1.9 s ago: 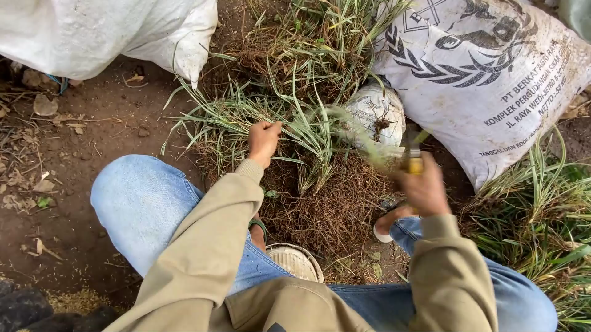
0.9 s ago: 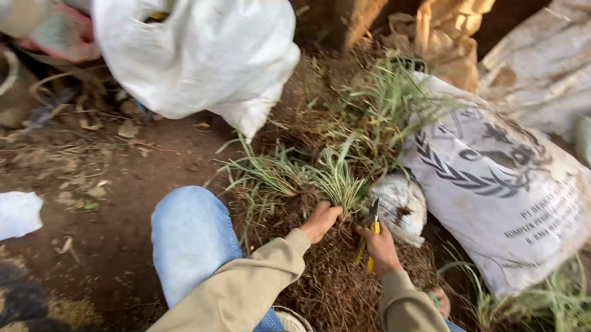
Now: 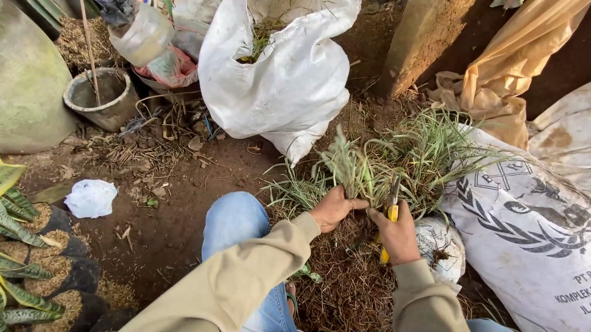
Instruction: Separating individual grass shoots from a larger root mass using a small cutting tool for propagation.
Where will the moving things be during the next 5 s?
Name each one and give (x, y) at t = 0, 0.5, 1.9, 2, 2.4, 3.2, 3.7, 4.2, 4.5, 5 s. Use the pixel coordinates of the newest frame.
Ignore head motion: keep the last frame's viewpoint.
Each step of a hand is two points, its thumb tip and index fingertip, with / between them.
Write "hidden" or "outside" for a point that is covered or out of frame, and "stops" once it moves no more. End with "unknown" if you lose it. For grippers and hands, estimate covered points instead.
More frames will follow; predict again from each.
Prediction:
yellow-handled pruning shears: (392, 212) (410, 226) (386, 224) (383, 230) (380, 233) (380, 223) (366, 241) (370, 242) (367, 240) (362, 243)
striped grass clump: (353, 175) (329, 177) (362, 195) (358, 200) (348, 191) (336, 172) (323, 170) (331, 177) (328, 176) (333, 176)
left hand: (372, 206)/(362, 189) (344, 195)/(338, 201) (363, 225)/(359, 219) (369, 227)/(362, 221) (353, 221)/(347, 216) (353, 205)/(341, 213) (342, 193)/(339, 196) (350, 199)/(339, 210) (344, 201)/(334, 208) (349, 202)/(340, 210)
right hand: (374, 214)/(385, 204) (389, 215)/(420, 215) (364, 221)/(385, 211) (359, 229)/(381, 213) (360, 230)/(375, 223) (368, 231)/(373, 212) (363, 247)/(370, 233) (365, 250)/(375, 246) (368, 245)/(375, 234) (362, 250)/(369, 239)

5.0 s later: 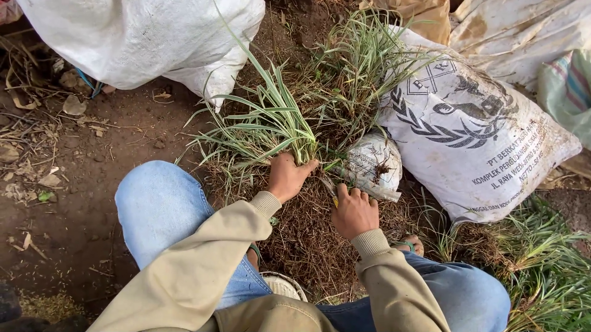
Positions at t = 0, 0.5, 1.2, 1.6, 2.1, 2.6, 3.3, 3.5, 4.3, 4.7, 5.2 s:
yellow-handled pruning shears: (335, 199) (337, 198) (347, 192) (335, 200) (338, 193) (352, 190) (347, 192) (378, 183) (345, 185) stops
striped grass clump: (292, 131) (285, 129) (262, 125) (280, 139) (298, 152) (272, 140) (311, 150) (308, 145) (324, 151) (320, 151) (331, 154)
left hand: (316, 159)/(306, 169) (308, 153)/(300, 170) (291, 145)/(289, 155) (315, 158)/(305, 168) (301, 164)/(311, 160) (307, 155)/(301, 175) (326, 177)/(310, 185) (323, 188)/(318, 184) (334, 168)/(323, 168) (328, 180)/(329, 175) (328, 193)/(324, 179)
right hand: (337, 207)/(342, 193) (337, 208)/(344, 195) (338, 205)/(338, 190) (332, 209)/(337, 197) (331, 200)/(338, 192) (327, 194)/(330, 184) (328, 196)/(331, 183) (357, 184)/(362, 172) (330, 188)/(341, 180) (330, 191)/(338, 179) (336, 188)/(346, 176)

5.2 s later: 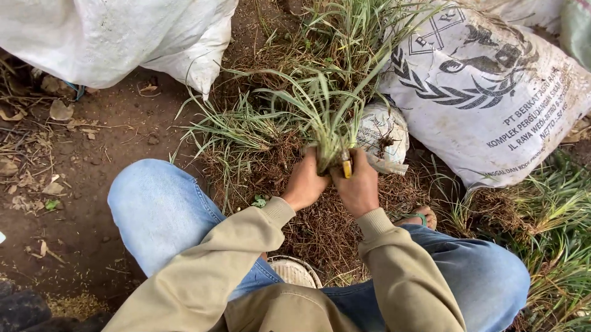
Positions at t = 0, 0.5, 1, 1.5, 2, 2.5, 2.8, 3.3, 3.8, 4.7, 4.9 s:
yellow-handled pruning shears: (346, 166) (417, 149) (393, 155) (344, 168) (336, 170) (337, 170) (369, 159) (379, 162) (349, 167) (337, 172) (342, 171)
striped grass clump: (328, 131) (323, 137) (329, 139) (333, 139) (336, 134) (337, 134) (328, 138) (337, 137) (340, 138) stops
left hand: (328, 172)/(324, 158) (319, 174)/(306, 148) (314, 175)/(311, 153) (310, 179)/(320, 167) (311, 178)/(324, 166) (315, 158)/(323, 171) (309, 168)/(310, 159) (319, 167)/(317, 157) (316, 174)/(323, 166) stops
right hand: (335, 167)/(346, 153) (402, 148)/(413, 143) (377, 154)/(381, 142) (338, 169)/(342, 151) (335, 171)/(336, 153) (334, 172)/(334, 157) (360, 158)/(362, 144) (361, 159)/(363, 148) (344, 165)/(348, 147) (333, 173)/(334, 155) (334, 171)/(334, 154)

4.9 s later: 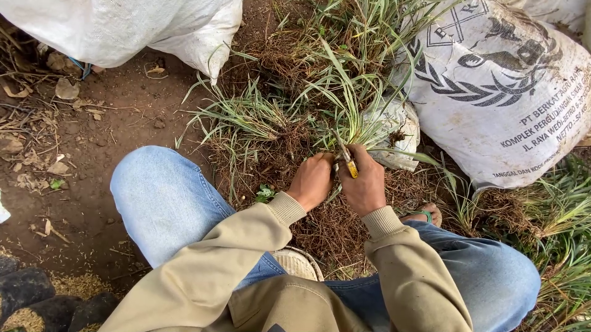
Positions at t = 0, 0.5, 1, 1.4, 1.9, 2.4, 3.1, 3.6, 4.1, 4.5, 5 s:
yellow-handled pruning shears: (351, 166) (353, 164) (407, 156) (427, 154) (410, 158) (369, 161) (398, 151) (352, 193) (342, 201) (347, 208) (347, 204)
striped grass clump: (353, 129) (347, 133) (329, 115) (317, 107) (321, 111) (339, 122) (348, 88) (286, 75) outside hidden hidden
left hand: (325, 167)/(333, 161) (319, 167)/(329, 173) (322, 139)/(324, 139) (321, 134)/(319, 134) (334, 145)/(324, 130) (348, 173)/(349, 177) (336, 127)/(332, 125) (281, 105)/(282, 111) outside/(558, 266) (282, 112)/(282, 116) (264, 151)/(265, 145)
right hand: (343, 165)/(344, 148) (353, 161)/(352, 148) (400, 154)/(406, 139) (412, 158)/(423, 144) (389, 158)/(396, 150) (343, 163)/(355, 148) (373, 148)/(382, 139) (363, 200)/(360, 187) (351, 210)/(350, 201) stops

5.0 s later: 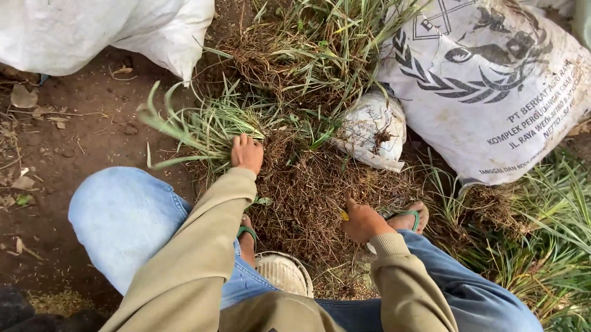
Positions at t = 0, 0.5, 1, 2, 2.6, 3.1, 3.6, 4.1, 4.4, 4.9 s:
yellow-handled pruning shears: (344, 215) (355, 191) (388, 176) (381, 157) (388, 156) (383, 169) (369, 169) (372, 166) (360, 169) (380, 173)
grass clump with brown roots: (226, 127) (270, 137) (337, 171) (316, 155) (370, 154) (337, 137) (412, 193) (400, 183) (381, 176) (395, 144)
left hand: (254, 155)/(255, 148) (297, 132)/(286, 117) (315, 141)/(314, 128) (296, 118)/(313, 115) (295, 124)/(290, 122) (309, 147)/(312, 140) (334, 172)/(335, 167) (333, 160)/(324, 147) (326, 151)/(319, 142) (317, 147)/(323, 142)
right hand: (345, 224)/(350, 211) (355, 200)/(361, 187) (372, 172)/(378, 161) (358, 148)/(376, 140) (367, 153)/(372, 143) (361, 161)/(370, 151) (352, 164)/(362, 148) (357, 166)/(360, 154) (344, 173)/(344, 160) (358, 168)/(368, 156)

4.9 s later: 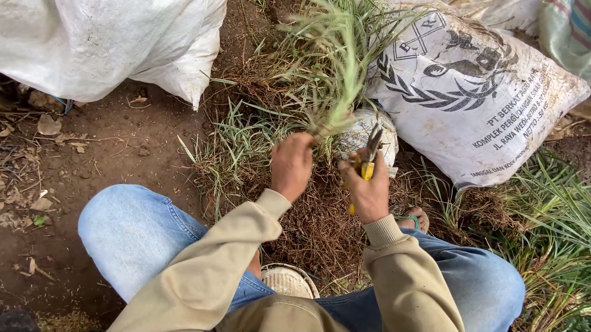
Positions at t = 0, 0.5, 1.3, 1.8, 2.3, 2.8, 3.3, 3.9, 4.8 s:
yellow-handled pruning shears: (368, 167) (367, 167) (347, 168) (390, 163) (372, 168) (388, 164) (379, 169) stops
grass clump with brown roots: (337, 101) (352, 128) (319, 134) (386, 127) (356, 133) (368, 130) (351, 137) (349, 137) (346, 134)
left hand: (310, 149)/(315, 143) (343, 170)/(332, 154) (301, 141)/(292, 133) (292, 142)/(292, 136) (329, 167)/(333, 164) (318, 154)/(315, 150) (343, 166)/(337, 172) (334, 161)/(325, 163) (334, 165)/(335, 155)
right hand: (347, 163)/(356, 153) (350, 169)/(358, 149) (332, 178)/(337, 154) (371, 161)/(380, 155) (349, 167)/(373, 155) (362, 166)/(374, 154) (352, 172)/(369, 155) (356, 172)/(360, 158) (357, 172)/(362, 162)

